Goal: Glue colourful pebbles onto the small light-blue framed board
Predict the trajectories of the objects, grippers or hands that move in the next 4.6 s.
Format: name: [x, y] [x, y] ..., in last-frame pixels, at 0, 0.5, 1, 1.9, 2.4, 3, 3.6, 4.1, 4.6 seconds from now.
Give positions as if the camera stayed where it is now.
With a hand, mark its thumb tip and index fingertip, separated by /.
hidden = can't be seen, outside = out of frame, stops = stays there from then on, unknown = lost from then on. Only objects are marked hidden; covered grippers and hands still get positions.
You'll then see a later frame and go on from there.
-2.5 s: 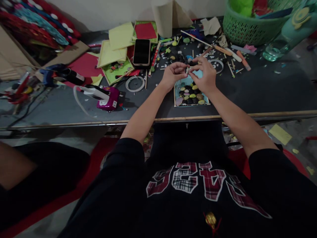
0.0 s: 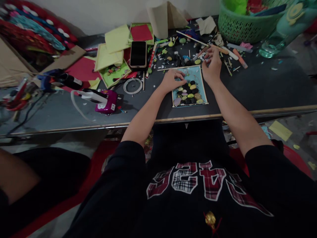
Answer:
thin white tape roll: hidden hidden hidden hidden hidden hidden [210, 53] [189, 67] [192, 68]
small black pebble: [185, 81] [185, 80] [181, 77] [178, 73] [171, 74] [162, 68] [169, 71] hidden hidden
left hand: [186, 83]/[183, 83] [185, 82]/[185, 78] [180, 78]/[180, 76] [179, 75]/[179, 74] [175, 76]/[178, 73] [166, 65]/[168, 65] [176, 67]/[173, 55] [186, 75]/[185, 60] [187, 76]/[189, 62]
right hand: [201, 56]/[203, 51] [200, 56]/[203, 53] [202, 56]/[203, 53] [200, 57]/[202, 55] [202, 61]/[202, 58] [207, 65]/[207, 64] [197, 60]/[197, 62] [186, 70]/[184, 61] [186, 69]/[187, 57]

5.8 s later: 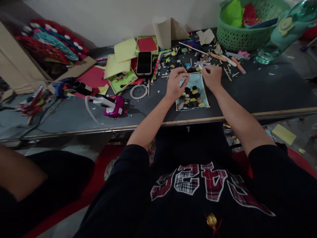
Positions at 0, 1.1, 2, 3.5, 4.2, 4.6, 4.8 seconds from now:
thin white tape roll: [204, 68] [202, 72] [210, 70] stops
small black pebble: hidden hidden hidden [184, 78] [188, 72] stops
left hand: [188, 79]/[187, 77] [182, 73]/[181, 62] [169, 67]/[167, 66] [178, 75]/[188, 70] [186, 74]/[187, 71] [185, 76]/[187, 70] [186, 75]/[188, 73]
right hand: [198, 69]/[200, 77] [192, 70]/[192, 72] [193, 73]/[196, 62] [184, 82]/[185, 69] [186, 75]/[193, 60] stops

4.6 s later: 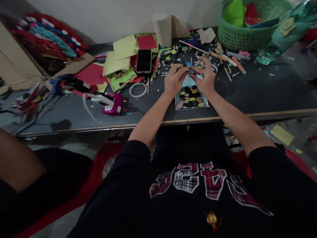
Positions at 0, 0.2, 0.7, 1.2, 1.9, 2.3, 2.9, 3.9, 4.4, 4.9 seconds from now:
small black pebble: [190, 71] [190, 73] [190, 73] [189, 73] [191, 72] [190, 74] [186, 78] [187, 80] [189, 74] [188, 75]
left hand: [186, 75]/[187, 69] [186, 74]/[188, 72] [186, 75]/[188, 72] [186, 75]/[188, 72] [187, 74]/[188, 70] [188, 75]/[188, 74] [186, 81]/[183, 85] [185, 82]/[180, 87] [189, 77]/[186, 75] [188, 77]/[186, 78]
right hand: [186, 73]/[195, 58] [185, 75]/[193, 60] [185, 74]/[192, 59] [186, 74]/[193, 58] [188, 72]/[194, 53] [185, 72]/[194, 56] [183, 78]/[186, 59] [183, 80]/[186, 63] [186, 72]/[191, 56] [184, 73]/[192, 57]

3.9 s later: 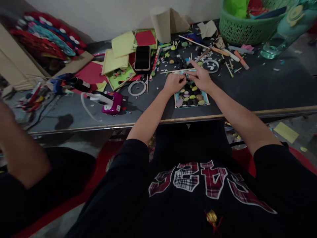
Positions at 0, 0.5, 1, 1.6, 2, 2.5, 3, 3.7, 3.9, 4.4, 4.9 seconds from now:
small black pebble: [187, 77] [189, 70] [188, 72] [188, 77] [187, 76] [192, 74] [188, 71] [187, 72] [188, 72] [188, 72] [185, 72]
left hand: [185, 79]/[180, 85] [189, 74]/[186, 72] [188, 74]/[186, 75] [184, 80]/[184, 80] [184, 77]/[183, 78] [192, 77]/[194, 70] [190, 76]/[187, 69] [189, 76]/[188, 72] [190, 76]/[188, 74] [189, 77]/[189, 70] [189, 77]/[186, 73]
right hand: [183, 77]/[186, 59] [185, 69]/[191, 52] [184, 70]/[192, 52] [181, 76]/[189, 54] [182, 74]/[186, 56] [188, 65]/[189, 59] [189, 70]/[188, 60] [190, 70]/[190, 60] [189, 70]/[190, 61] [189, 67]/[191, 63] [187, 74]/[186, 64]

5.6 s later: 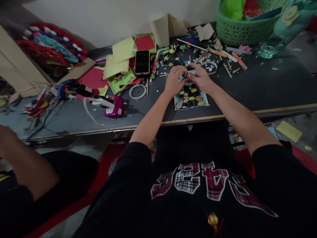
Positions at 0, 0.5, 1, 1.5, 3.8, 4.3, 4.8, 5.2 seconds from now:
right hand: [186, 75]/[186, 64] [185, 73]/[186, 63] [186, 75]/[187, 63] [187, 76]/[189, 60] [183, 77]/[191, 60] [184, 76]/[189, 62] [187, 73]/[191, 59] [189, 72]/[191, 60]

